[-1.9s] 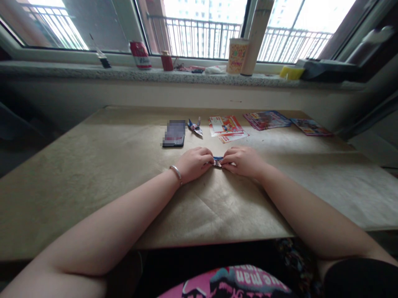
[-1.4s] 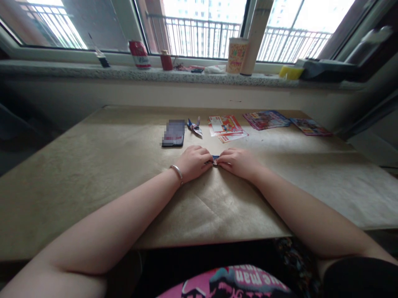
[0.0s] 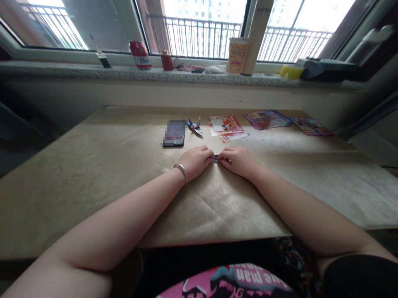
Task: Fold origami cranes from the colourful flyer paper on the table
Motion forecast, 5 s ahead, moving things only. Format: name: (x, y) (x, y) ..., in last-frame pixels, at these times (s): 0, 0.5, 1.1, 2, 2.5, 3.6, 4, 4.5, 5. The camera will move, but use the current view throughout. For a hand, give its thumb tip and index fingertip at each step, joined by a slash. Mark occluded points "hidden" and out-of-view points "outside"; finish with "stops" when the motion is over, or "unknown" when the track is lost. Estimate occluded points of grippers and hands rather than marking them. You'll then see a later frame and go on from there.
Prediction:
left hand: (212, 159)/(212, 160) (210, 162)/(214, 163) (210, 162)/(215, 164) (209, 162)/(213, 165) (209, 163)/(214, 164) (204, 162)/(205, 166) (201, 162)/(208, 162) (204, 164)/(207, 167) (207, 163)/(211, 165)

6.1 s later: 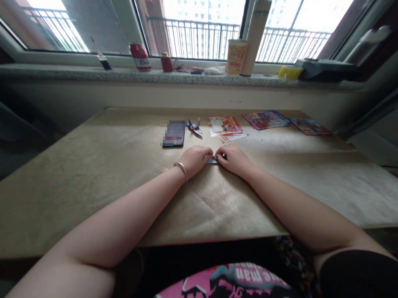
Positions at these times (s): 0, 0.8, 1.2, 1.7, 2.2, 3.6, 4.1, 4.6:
left hand: (211, 156)/(211, 158) (212, 158)/(211, 158) (212, 160)/(210, 161) (212, 160)/(209, 162) (212, 161)/(209, 162) (208, 160)/(208, 161) (202, 160)/(201, 162) (209, 164)/(211, 158)
right hand: (217, 156)/(216, 158) (218, 159)/(218, 158) (215, 161)/(217, 161) (225, 162)/(224, 162) (228, 162)/(228, 162) (223, 159)/(223, 161) (223, 159)/(223, 160) (223, 157)/(220, 157)

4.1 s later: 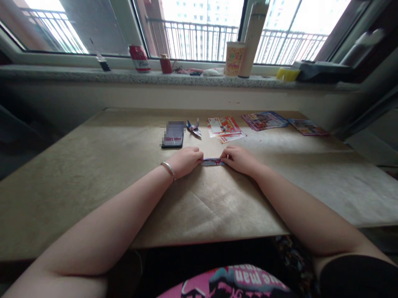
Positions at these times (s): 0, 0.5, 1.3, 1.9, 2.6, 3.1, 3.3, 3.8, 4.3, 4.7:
left hand: (201, 161)/(200, 163) (208, 164)/(210, 159) (207, 158)/(207, 155) (206, 157)/(208, 158) (208, 159)/(208, 158) (207, 160)/(210, 159) (208, 166)/(210, 161) (210, 162)/(210, 162) (208, 160)/(210, 161) (214, 168)/(216, 164)
right hand: (222, 159)/(222, 161) (222, 157)/(219, 158) (218, 157)/(217, 157) (219, 157)/(216, 155) (218, 157)/(217, 156) (216, 162)/(217, 159) (217, 163)/(217, 161) (216, 162)/(217, 163) (216, 161)/(216, 160) (216, 159)/(216, 159)

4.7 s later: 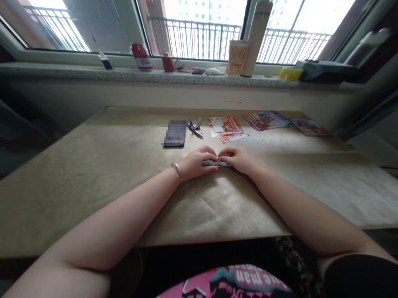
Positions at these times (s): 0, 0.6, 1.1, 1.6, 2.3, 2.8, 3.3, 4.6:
left hand: (217, 168)/(218, 163) (214, 159)/(212, 161) (212, 161)/(213, 162) (212, 162)/(211, 165) (214, 165)/(219, 164) (214, 169)/(220, 163) (215, 170)/(220, 164) (212, 163)/(214, 163)

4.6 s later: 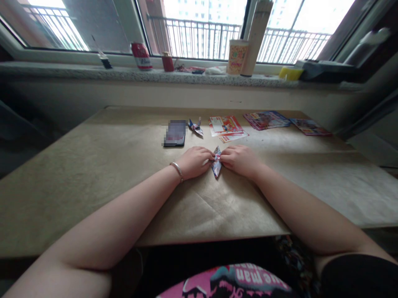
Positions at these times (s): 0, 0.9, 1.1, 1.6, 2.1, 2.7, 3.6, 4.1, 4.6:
right hand: (222, 162)/(221, 162) (223, 161)/(221, 162) (224, 161)/(221, 163) (221, 162)/(220, 163) (220, 162)/(219, 162) (219, 159)/(221, 161) (219, 157)/(221, 159) (221, 154)/(223, 155) (221, 156)/(221, 152)

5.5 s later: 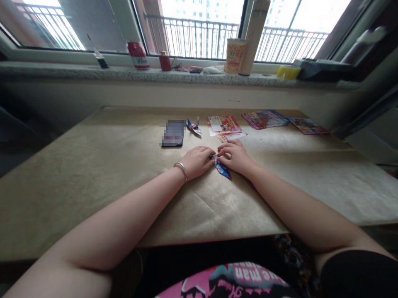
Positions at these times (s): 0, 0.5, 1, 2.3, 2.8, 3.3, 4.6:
partly folded blue flyer paper crane: (221, 166) (219, 164) (219, 164) (218, 163) (215, 159) (215, 160) (215, 165)
left hand: (215, 160)/(215, 156) (215, 162)/(213, 158) (214, 162)/(213, 157) (212, 162)/(211, 157) (213, 162)/(214, 158) (211, 160)/(211, 159) (207, 158)/(210, 159)

